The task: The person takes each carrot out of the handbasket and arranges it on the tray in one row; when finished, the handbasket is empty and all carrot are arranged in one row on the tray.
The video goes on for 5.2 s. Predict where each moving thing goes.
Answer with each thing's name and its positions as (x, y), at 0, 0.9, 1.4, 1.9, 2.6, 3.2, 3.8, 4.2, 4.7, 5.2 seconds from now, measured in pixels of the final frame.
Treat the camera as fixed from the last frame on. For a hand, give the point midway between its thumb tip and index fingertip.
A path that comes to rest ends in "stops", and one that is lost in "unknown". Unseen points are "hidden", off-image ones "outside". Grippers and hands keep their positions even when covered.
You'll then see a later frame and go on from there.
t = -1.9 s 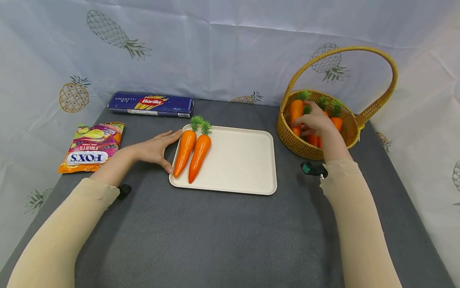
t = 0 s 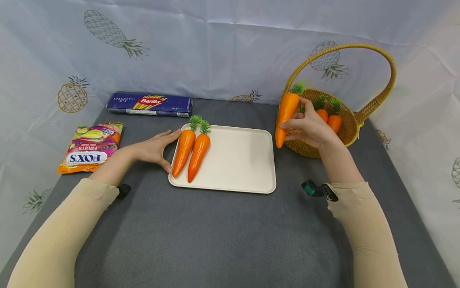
light orange toy carrot: (285, 116) (268, 127) (251, 136) (238, 142) (223, 150) (217, 155) (215, 155) stops
right hand: (290, 108) (271, 121) (253, 129) (238, 135) (223, 144) (217, 149) (215, 150) (216, 149) (217, 148) (220, 148)

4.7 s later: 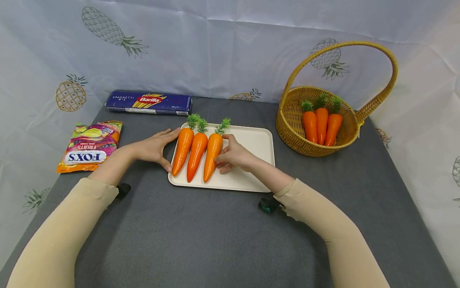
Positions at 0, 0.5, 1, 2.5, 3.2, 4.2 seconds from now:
right hand: (217, 147) (220, 147) (223, 144) (265, 106) (289, 100) (308, 101)

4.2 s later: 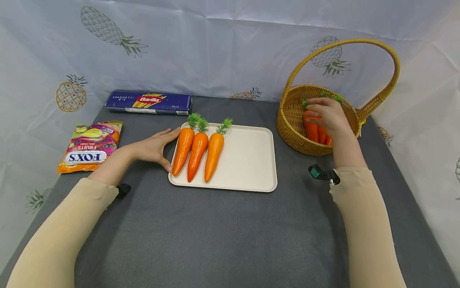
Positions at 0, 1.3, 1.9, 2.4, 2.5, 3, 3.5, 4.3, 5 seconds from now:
orange toy carrot: (311, 126) (311, 126) (305, 123) (305, 122) (305, 122) (308, 119) (311, 113) (307, 106) (293, 112)
right hand: (309, 100) (315, 111) (311, 115) (309, 116) (309, 116) (312, 112) (316, 103) (315, 94) (300, 101)

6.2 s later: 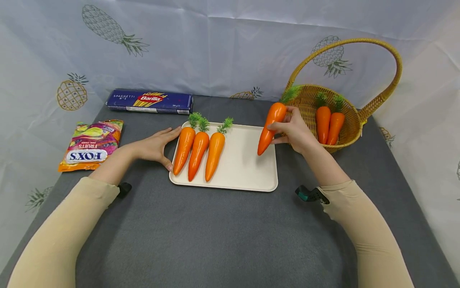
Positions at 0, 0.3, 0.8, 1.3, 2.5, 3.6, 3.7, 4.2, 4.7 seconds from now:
orange toy carrot: (272, 126) (265, 130) (257, 137) (249, 142) (233, 154) (230, 154) stops
right hand: (277, 115) (270, 119) (259, 126) (252, 132) (233, 145) stops

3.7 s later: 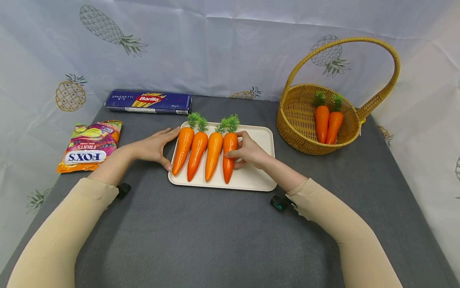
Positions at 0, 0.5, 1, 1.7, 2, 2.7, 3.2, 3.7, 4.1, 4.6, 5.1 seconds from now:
right hand: (229, 145) (228, 145) (229, 145) (231, 142) (234, 140) (246, 125) (256, 115) (270, 106) (282, 101) (299, 99) (311, 101)

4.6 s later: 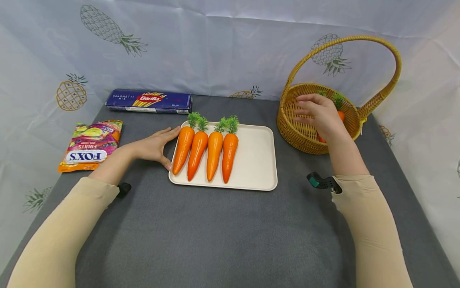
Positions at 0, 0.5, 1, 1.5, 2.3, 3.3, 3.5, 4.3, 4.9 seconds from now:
orange toy carrot: (321, 138) (321, 138) (321, 138) (321, 138) (321, 138) (313, 118) (313, 118) (315, 110) (311, 106)
right hand: (299, 98) (312, 100) (321, 102) (326, 103) (328, 105) (320, 114) (319, 115) (321, 105) (320, 98)

